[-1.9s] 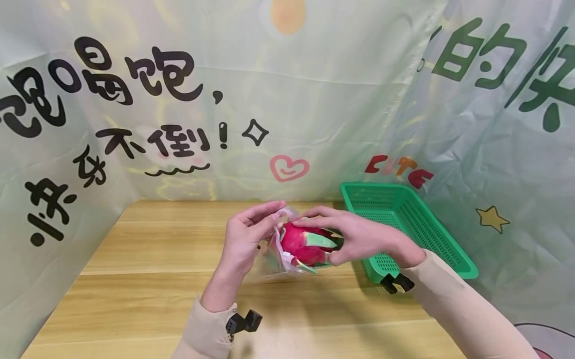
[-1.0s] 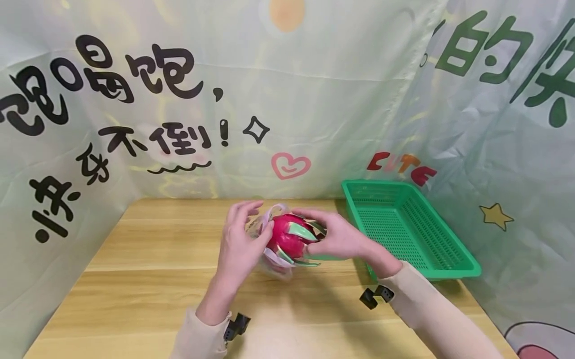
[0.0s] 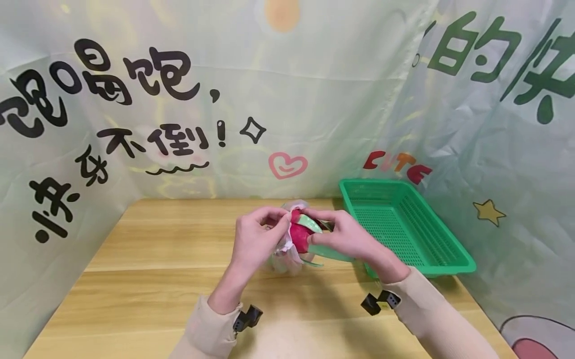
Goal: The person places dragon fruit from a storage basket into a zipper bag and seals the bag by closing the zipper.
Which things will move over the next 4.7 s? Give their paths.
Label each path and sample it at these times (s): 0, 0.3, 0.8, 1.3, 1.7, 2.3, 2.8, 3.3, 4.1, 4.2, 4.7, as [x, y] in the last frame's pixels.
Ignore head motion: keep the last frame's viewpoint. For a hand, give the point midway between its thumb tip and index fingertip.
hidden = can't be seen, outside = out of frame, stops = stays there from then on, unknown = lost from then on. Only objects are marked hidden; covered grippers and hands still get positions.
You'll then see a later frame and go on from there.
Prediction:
clear plastic zipper bag: [283, 254] [287, 255] [284, 251] [285, 259] [284, 256] [287, 257] [283, 256] [272, 249] [274, 260] [274, 259] [268, 252]
pink dragon fruit with green leaves: [301, 232] [305, 235] [305, 232] [306, 250] [301, 250] [307, 241] [303, 237] [292, 238] [292, 248] [289, 250] [285, 245]
pink dragon fruit with green leaves: hidden hidden hidden hidden hidden hidden hidden hidden [240, 252] [239, 251] [258, 258]
left hand: [295, 217] [299, 220] [294, 216] [306, 227] [300, 229] [306, 231] [300, 224] [281, 214] [295, 222] [296, 222] [281, 214]
right hand: [307, 223] [319, 215] [323, 222] [317, 230] [308, 224] [313, 233] [307, 230] [317, 230] [300, 242] [293, 240] [290, 236]

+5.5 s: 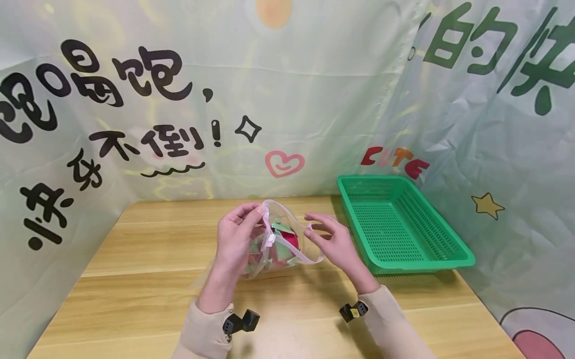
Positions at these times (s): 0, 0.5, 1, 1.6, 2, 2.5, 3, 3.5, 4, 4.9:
clear plastic zipper bag: [268, 249] [272, 247] [280, 249] [279, 247] [276, 245] [273, 247] [271, 246] [271, 246] [267, 248] [263, 252]
pink dragon fruit with green leaves: [282, 242] [286, 234] [296, 237] [292, 235] [289, 236] [286, 238] [284, 237] [284, 238] [283, 238] [279, 244]
pink dragon fruit with green leaves: [255, 257] [265, 262] [281, 267] [282, 265] [278, 267] [276, 270] [277, 269] [275, 271] [273, 272] [271, 274]
left hand: [269, 210] [252, 202] [256, 203] [251, 225] [244, 219] [232, 211] [226, 213] [222, 213] [223, 218] [226, 215]
right hand: [310, 225] [324, 211] [335, 201] [327, 197] [324, 206] [329, 201] [324, 203] [323, 196] [297, 184] [230, 216]

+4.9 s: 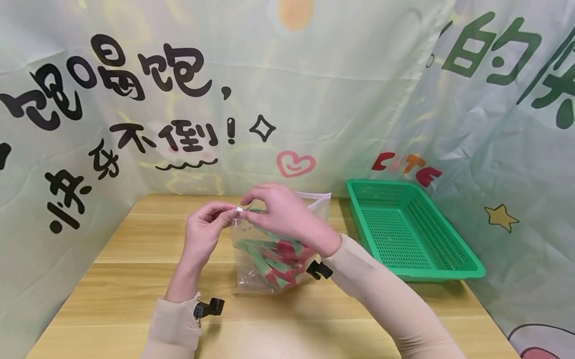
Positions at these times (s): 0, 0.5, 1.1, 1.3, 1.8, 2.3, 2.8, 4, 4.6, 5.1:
pink dragon fruit with green leaves: [289, 242] [288, 243] [295, 242] [296, 241] [300, 241] [303, 241] [299, 242] [292, 242] stops
right hand: [244, 212] [244, 212] [252, 210] [256, 211] [266, 212] [274, 214] [283, 217] [305, 222] [323, 221] [338, 221]

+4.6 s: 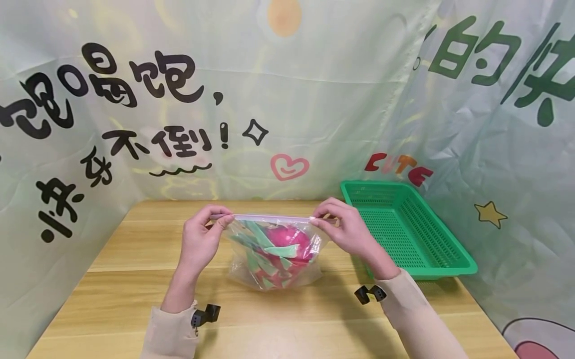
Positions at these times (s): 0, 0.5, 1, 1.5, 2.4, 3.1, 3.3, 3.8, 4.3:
clear plastic zipper bag: [274, 251] [274, 251] [273, 250] [273, 262] [289, 261] [298, 252] [296, 246] [277, 253] hidden
pink dragon fruit with green leaves: [286, 244] [284, 243] [283, 243] [284, 259] [305, 246] [306, 234] [296, 229] [270, 232] hidden
pink dragon fruit with green leaves: [274, 273] [273, 272] [270, 272] [272, 283] [278, 277] [286, 271] [286, 268] [271, 272] hidden
left hand: [235, 217] [233, 216] [230, 216] [233, 238] [292, 253] [299, 231] [287, 222] [259, 233] unknown
right hand: [316, 222] [331, 221] [329, 214] [327, 235] [336, 212] [333, 227] [326, 221] [309, 218] unknown

